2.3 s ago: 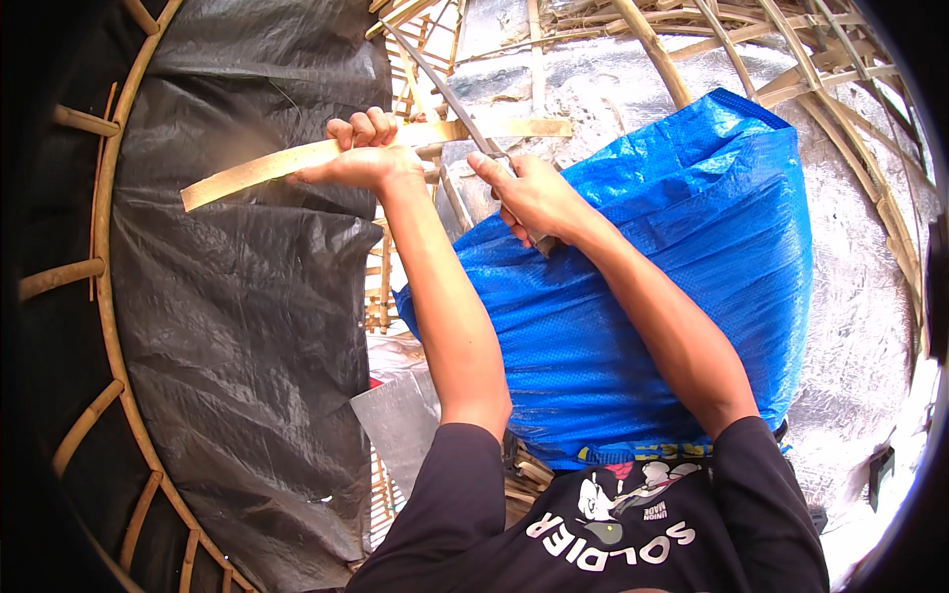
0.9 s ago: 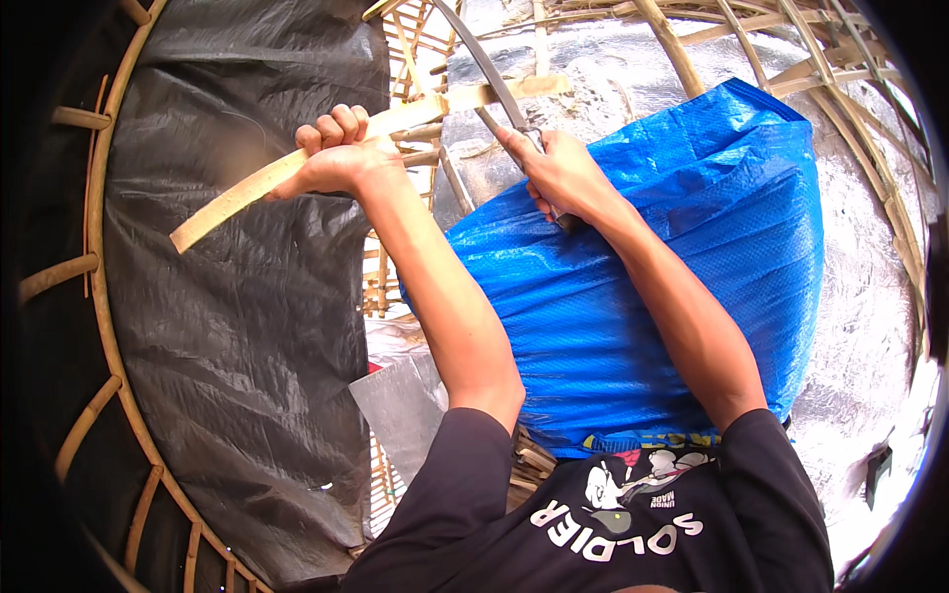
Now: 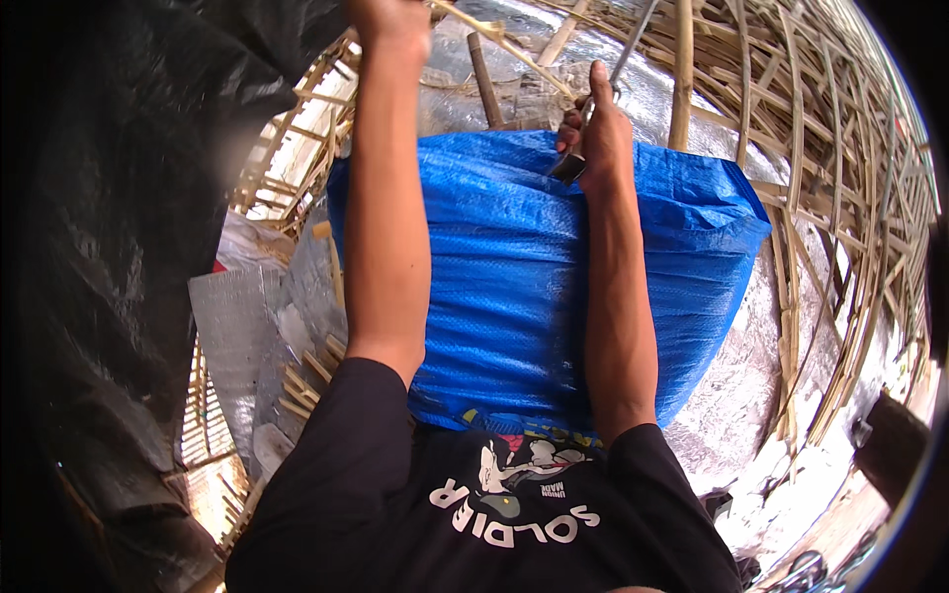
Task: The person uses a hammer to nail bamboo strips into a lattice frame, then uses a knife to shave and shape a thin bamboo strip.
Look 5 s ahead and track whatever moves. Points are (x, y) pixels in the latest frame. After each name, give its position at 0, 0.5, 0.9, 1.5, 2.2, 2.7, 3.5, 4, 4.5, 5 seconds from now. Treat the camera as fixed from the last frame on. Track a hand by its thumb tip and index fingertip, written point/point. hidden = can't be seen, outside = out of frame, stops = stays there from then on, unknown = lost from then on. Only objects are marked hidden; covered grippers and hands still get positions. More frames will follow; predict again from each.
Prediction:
flat pale bamboo strip: (472, 21) (540, 38) (605, 63) (687, 108) (652, 35) (652, 38) (591, 23) outside (472, 27) (466, 25)
long-bladed knife: (617, 71) (627, 74) (637, 77) (650, 81) (672, 76) (680, 78) (643, 65) (649, 4) (512, 52) (520, 39)
wooden-handled hammer: hidden hidden hidden hidden hidden (316, 168) (481, 376) stops
left hand: outside (686, 143)/(655, 137) (318, 328)/(324, 312) (403, 343)/(378, 320) (338, 200)/(320, 199) (306, 224)/(283, 232) outside unknown
right hand: (598, 68)/(574, 104) (576, 151)/(566, 159) (611, 158)/(593, 163) (627, 161)/(612, 174) (622, 80)/(627, 109) (633, 74)/(640, 103) (588, 85)/(601, 111) (589, 59)/(600, 76) (542, 83)/(516, 147) (538, 81)/(513, 141)

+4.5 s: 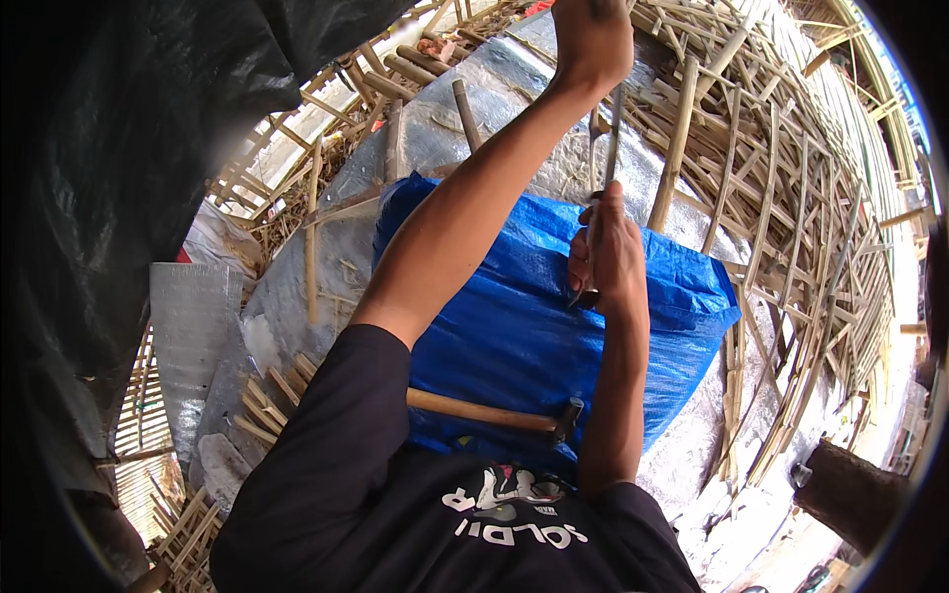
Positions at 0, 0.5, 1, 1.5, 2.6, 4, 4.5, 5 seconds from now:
flat pale bamboo strip: (595, 116) (586, 109) (600, 83) (617, 91) (619, 71) (624, 165) (736, 78) (630, 48)
long-bladed knife: (612, 145) (620, 136) (709, 133) (613, 122) (637, 133) (639, 186) (684, 152) (677, 150)
left hand: outside/(608, 16) outside/(586, 26) outside outside/(621, 11) outside unknown
right hand: (632, 182)/(590, 222) (626, 176)/(587, 216) (718, 182)/(658, 207) (625, 159)/(589, 197) (629, 159)/(593, 185) (612, 172)/(612, 194) (651, 170)/(645, 182) (644, 167)/(642, 179)

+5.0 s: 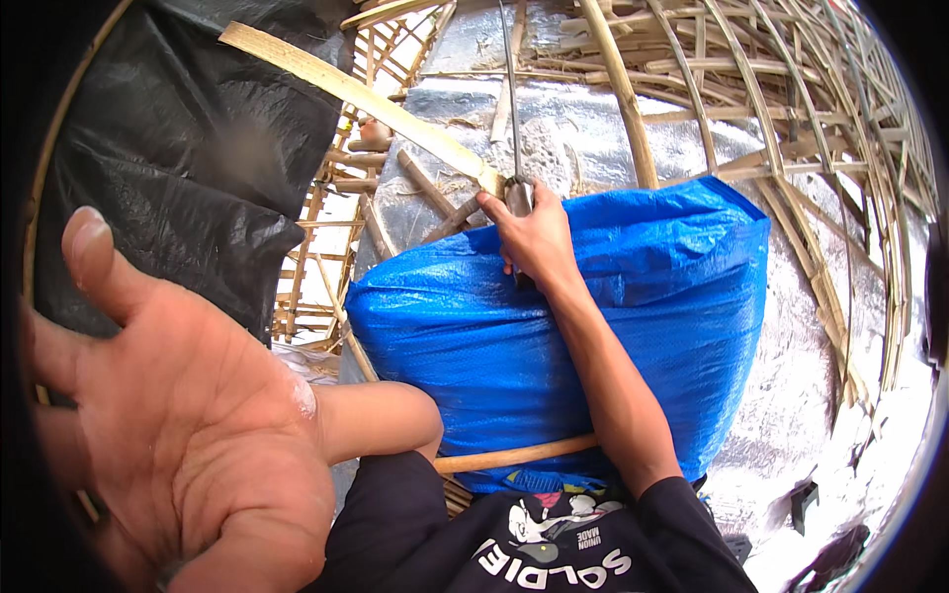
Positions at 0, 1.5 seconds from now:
flat pale bamboo strip: (378, 107) (389, 126)
long-bladed knife: (516, 141) (444, 130)
right hand: (481, 195)/(505, 198) (434, 221)/(453, 248)

